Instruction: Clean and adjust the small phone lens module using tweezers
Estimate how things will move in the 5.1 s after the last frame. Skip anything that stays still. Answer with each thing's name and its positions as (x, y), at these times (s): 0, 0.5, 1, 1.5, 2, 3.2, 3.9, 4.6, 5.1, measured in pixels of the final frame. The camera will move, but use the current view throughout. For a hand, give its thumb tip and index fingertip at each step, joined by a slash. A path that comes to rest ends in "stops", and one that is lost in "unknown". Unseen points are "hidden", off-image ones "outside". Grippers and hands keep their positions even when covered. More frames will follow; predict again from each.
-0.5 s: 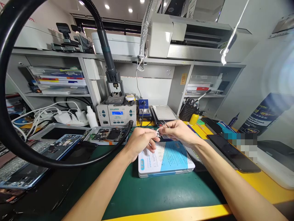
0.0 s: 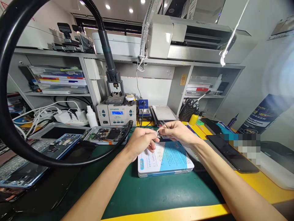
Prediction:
small black and silver phone lens module: (158, 133) (158, 133) (158, 134) (158, 135) (158, 126) (150, 121) (165, 139) (161, 141) (157, 140)
long metal tweezers: (164, 125) (163, 124) (163, 125) (163, 125) (166, 120) (208, 109) (200, 143) (189, 148) (186, 149)
left hand: (158, 134)/(160, 139) (158, 134)/(159, 140) (157, 135)/(158, 142) (157, 135)/(159, 141) (159, 128)/(160, 129) (150, 121)/(152, 123) (164, 142)/(166, 146) (159, 144)/(164, 146) (157, 143)/(158, 137)
right hand: (160, 132)/(162, 135) (160, 132)/(161, 134) (159, 132)/(162, 135) (160, 133)/(160, 135) (160, 126)/(161, 130) (185, 112)/(174, 108) (175, 130)/(175, 132) (173, 144)/(171, 141) (170, 147)/(163, 141)

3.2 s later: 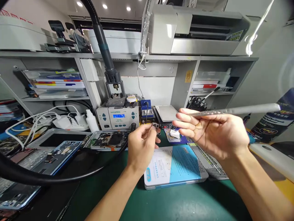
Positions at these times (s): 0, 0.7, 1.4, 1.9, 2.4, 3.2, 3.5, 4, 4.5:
small black and silver phone lens module: (156, 126) (173, 145) (168, 147) (164, 145) (163, 145) (163, 147) (166, 149) (166, 151) (164, 153)
long metal tweezers: (230, 111) (217, 150) (204, 157) (200, 159) (197, 144) (195, 154) (199, 159) (201, 161) (197, 162)
left hand: (156, 126)/(158, 128) (173, 149)/(175, 153) (167, 151)/(172, 153) (164, 150)/(165, 142) (161, 149)/(164, 142) (160, 151)/(165, 146) (162, 152)/(167, 146) (163, 153)/(167, 149) (163, 155)/(167, 155)
right hand: (198, 115)/(184, 111) (185, 136)/(184, 137) (184, 152)/(181, 148) (181, 155)/(172, 149) (176, 144)/(172, 141) (177, 158)/(173, 152) (179, 160)/(174, 156) (179, 162)/(175, 159) unknown

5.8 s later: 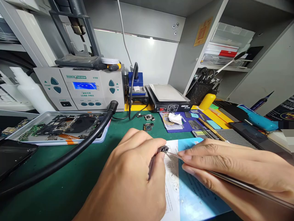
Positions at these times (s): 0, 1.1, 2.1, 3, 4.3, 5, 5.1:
long metal tweezers: (232, 180) (236, 180) (242, 180) (240, 177) (245, 179) (247, 182) (248, 183)
left hand: (160, 152)/(169, 151) (159, 153)/(168, 159) (160, 152)/(168, 158) (161, 152)/(165, 165) (162, 153)/(167, 164) (162, 153)/(168, 162) (162, 154)/(168, 165)
right hand: (194, 174)/(183, 166) (193, 170)/(184, 166) (193, 168)/(182, 165) (193, 165)/(181, 161) (194, 165)/(183, 163) stops

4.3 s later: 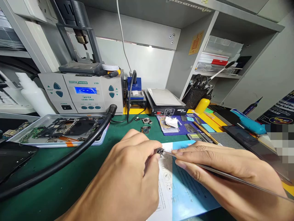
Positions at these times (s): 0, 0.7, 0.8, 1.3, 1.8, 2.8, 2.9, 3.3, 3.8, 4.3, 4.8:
long metal tweezers: (228, 176) (229, 178) (229, 179) (229, 183) (233, 185) (240, 185) (240, 184) (240, 185) (241, 190) (242, 195) (261, 188)
left hand: (157, 154)/(162, 165) (157, 154)/(162, 163) (157, 155)/(162, 165) (158, 153)/(164, 161) (157, 153)/(165, 162) (156, 161)/(166, 169) (157, 156)/(167, 161) (158, 155)/(170, 155) (159, 153)/(165, 160) (160, 153)/(167, 153) (158, 152)/(167, 150)
right hand: (186, 165)/(175, 163) (186, 165)/(175, 162) (187, 165)/(176, 162) (188, 167)/(177, 168) (189, 166)/(177, 166) (189, 168)/(179, 168) (189, 168)/(179, 168) (189, 168)/(178, 169) (191, 169)/(182, 171) (195, 177)/(181, 169) (198, 166)/(188, 166)

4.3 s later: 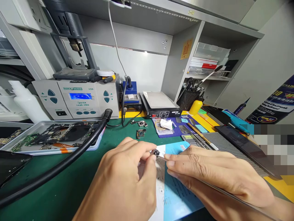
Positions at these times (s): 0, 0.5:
long metal tweezers: (221, 190) (237, 183)
right hand: (183, 176)/(169, 170) (186, 166)/(176, 167)

